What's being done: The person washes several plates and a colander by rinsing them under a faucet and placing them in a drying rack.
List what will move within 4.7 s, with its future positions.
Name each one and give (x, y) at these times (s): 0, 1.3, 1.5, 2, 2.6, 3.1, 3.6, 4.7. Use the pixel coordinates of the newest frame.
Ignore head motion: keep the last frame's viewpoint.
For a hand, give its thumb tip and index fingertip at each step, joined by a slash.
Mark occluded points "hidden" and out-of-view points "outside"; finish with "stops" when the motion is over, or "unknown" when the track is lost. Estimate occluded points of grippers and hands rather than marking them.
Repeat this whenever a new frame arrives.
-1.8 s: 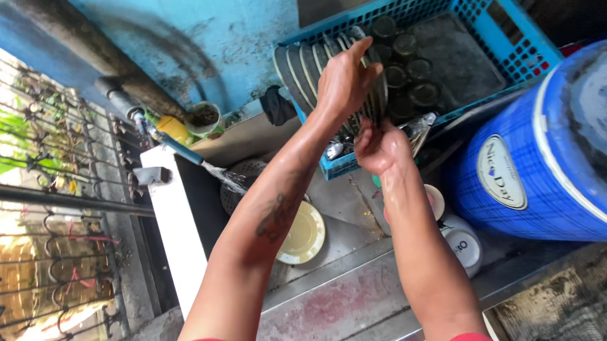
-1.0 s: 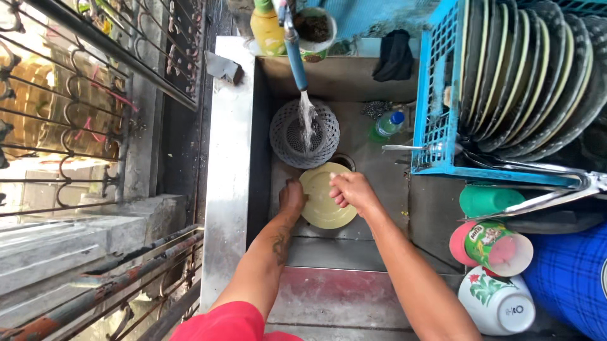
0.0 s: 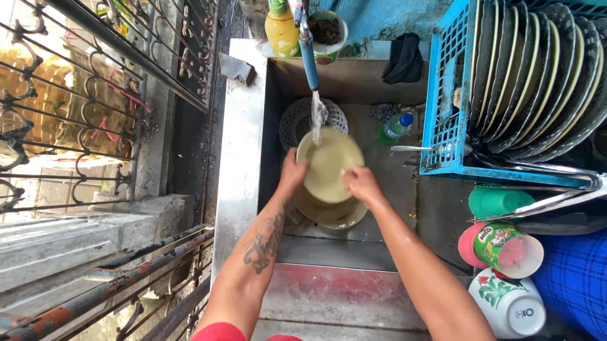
pale yellow plate: (329, 165) (325, 140) (322, 140) (307, 136) (380, 108) (381, 154) (603, 89) (602, 109)
left hand: (309, 163)/(307, 156) (297, 127)/(291, 131) (290, 140)/(283, 135) (286, 157)/(281, 159) (328, 140)/(332, 139) (349, 137)/(351, 140) outside/(602, 60) (335, 157)/(329, 154)
right hand: (343, 172)/(344, 175) (340, 166)/(337, 167) (347, 159)/(342, 149) (331, 125)/(332, 112) (383, 141)/(388, 150) (397, 170)/(400, 175) (590, 140)/(575, 132) (400, 171)/(388, 185)

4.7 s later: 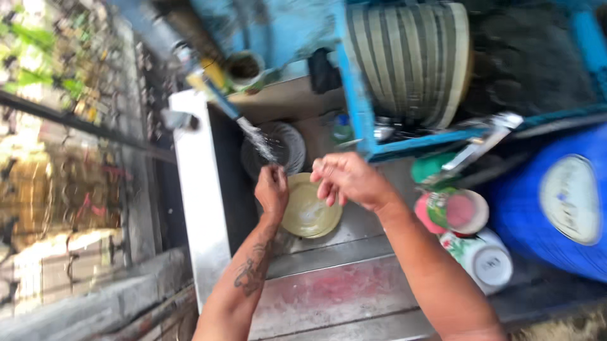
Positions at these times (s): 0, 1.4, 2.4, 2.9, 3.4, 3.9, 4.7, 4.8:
gray perforated plastic plate: (273, 152) (276, 153) (277, 148) (308, 105) (320, 152) (428, 37) (464, 67) (476, 57)
left hand: (284, 169)/(278, 168) (248, 158)/(252, 163) (245, 171)/(235, 168) (275, 147)/(277, 145) (294, 143)/(296, 147) (465, 62)/(430, 27) (483, 37)/(442, 2) (393, 87)/(382, 70)
right hand: (317, 163)/(314, 178) (275, 181)/(270, 172) (287, 146)/(293, 140) (309, 139)/(317, 140) (337, 165)/(344, 166) (469, 95)/(450, 103) (461, 108)/(428, 111) (431, 116)/(403, 132)

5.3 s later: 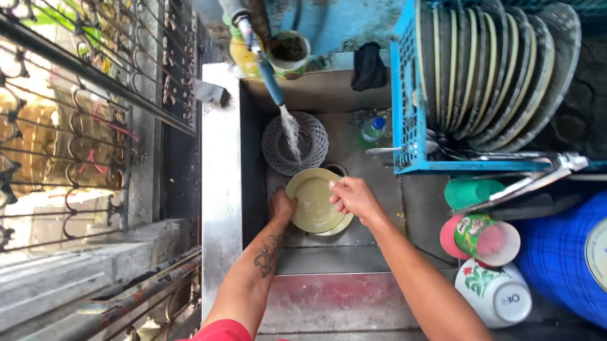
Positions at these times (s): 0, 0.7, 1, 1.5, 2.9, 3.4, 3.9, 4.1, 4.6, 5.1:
pale yellow plate: (316, 200) (308, 125) (325, 141) (308, 150) (349, 175) (462, 97) (547, 57) (544, 68) (538, 94) (553, 92)
left hand: (297, 197)/(287, 193) (284, 142)/(283, 140) (294, 146)/(293, 142) (273, 145)/(272, 147) (322, 155)/(320, 151) (360, 119)/(374, 119) outside/(585, 69) (605, 66)/(580, 49) outside/(571, 48) (311, 148)/(307, 147)
right hand: (333, 185)/(332, 191) (316, 188)/(319, 178) (318, 190)/(318, 174) (335, 151)/(328, 146) (354, 170)/(355, 178) (520, 128)/(512, 121) (559, 126)/(540, 121) (532, 123)/(523, 118) (548, 127)/(521, 130) (377, 156)/(364, 172)

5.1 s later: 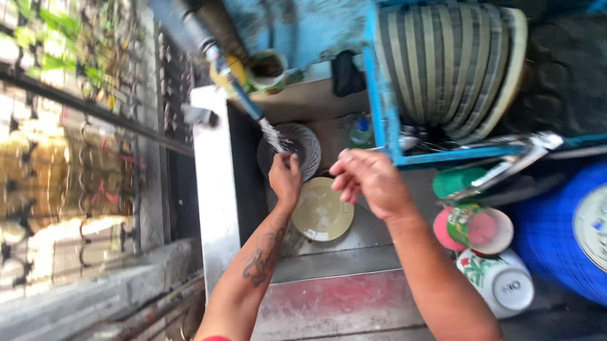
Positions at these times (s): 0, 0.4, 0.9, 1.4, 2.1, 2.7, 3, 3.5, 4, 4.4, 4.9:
gray perforated plastic plate: (288, 152) (285, 153) (289, 154) (299, 167) (295, 162) (334, 100) (332, 158) (337, 129) (544, 40) (507, 83) (518, 84)
left hand: (295, 154)/(292, 154) (279, 181)/(281, 185) (289, 178)/(292, 180) (264, 168)/(262, 171) (262, 173)/(260, 171) (298, 163)/(300, 164) (303, 165)/(307, 167) (310, 151)/(327, 162) (589, 70)/outside (542, 29)/(531, 5) (533, 29)/(510, 3)
right hand: (345, 153)/(335, 169) (295, 202)/(297, 210) (309, 192)/(303, 174) (321, 152)/(322, 143) (302, 150)/(309, 145) (342, 140)/(350, 146) (341, 164)/(347, 168) (369, 144)/(368, 147) (516, 110)/(496, 114) (483, 116)/(484, 110) (511, 112)/(478, 111)

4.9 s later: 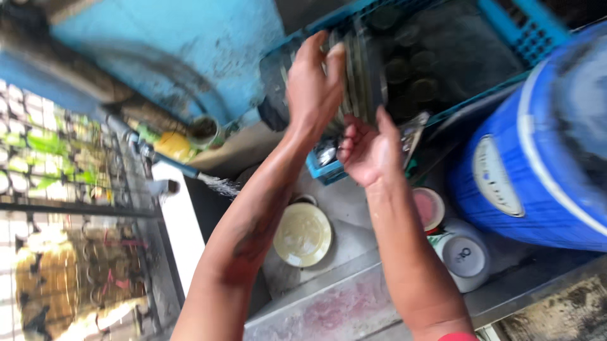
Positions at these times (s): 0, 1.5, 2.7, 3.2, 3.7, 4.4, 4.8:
pale yellow plate: (302, 234) (279, 208) (270, 181) (259, 194) (264, 215) (267, 158) (334, 60)
left hand: (337, 51)/(323, 35) (262, 219)/(259, 212) (243, 188)/(246, 186) (237, 212)/(236, 210) (258, 239)/(259, 241) (244, 178)/(252, 169) (320, 96)/(308, 81)
right hand: (378, 108)/(348, 117) (269, 217)/(272, 219) (277, 214)/(266, 207) (276, 182)/(285, 176) (265, 188)/(270, 180) (282, 169)/(284, 168) (378, 110)/(372, 106)

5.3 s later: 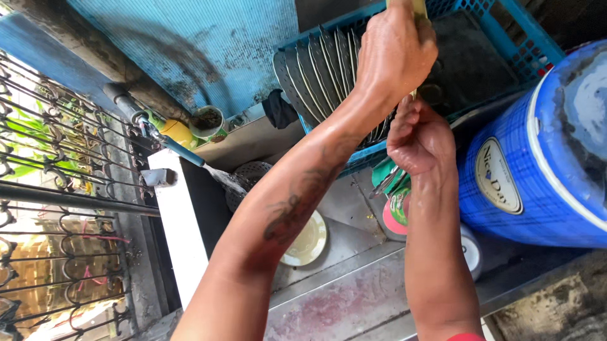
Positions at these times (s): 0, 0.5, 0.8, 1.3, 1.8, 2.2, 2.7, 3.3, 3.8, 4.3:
pale yellow plate: (414, 19) (399, 73) (392, 91) (394, 91) (394, 91) (394, 91) (394, 91) (394, 91) (394, 91) hidden
gray perforated plastic plate: (249, 185) (249, 185) (249, 185) (249, 185) (254, 190) (245, 191) (249, 201) (252, 196) (265, 142) (359, 51)
left hand: (422, 26)/(409, 26) (404, 57)/(397, 54) (398, 60)/(382, 45) (257, 176)/(253, 174) (253, 211)/(249, 215) (252, 215)/(257, 216) (223, 219)/(230, 226) (234, 215)/(235, 216) (259, 173)/(264, 172) (364, 75)/(353, 58)
right hand: (413, 103)/(411, 104) (394, 117)/(392, 113) (383, 119)/(380, 116) (271, 177)/(268, 188) (264, 233)/(267, 238) (271, 226)/(265, 208) (266, 181)/(264, 178) (260, 183)/(263, 176) (290, 151)/(302, 160) (401, 103)/(387, 108)

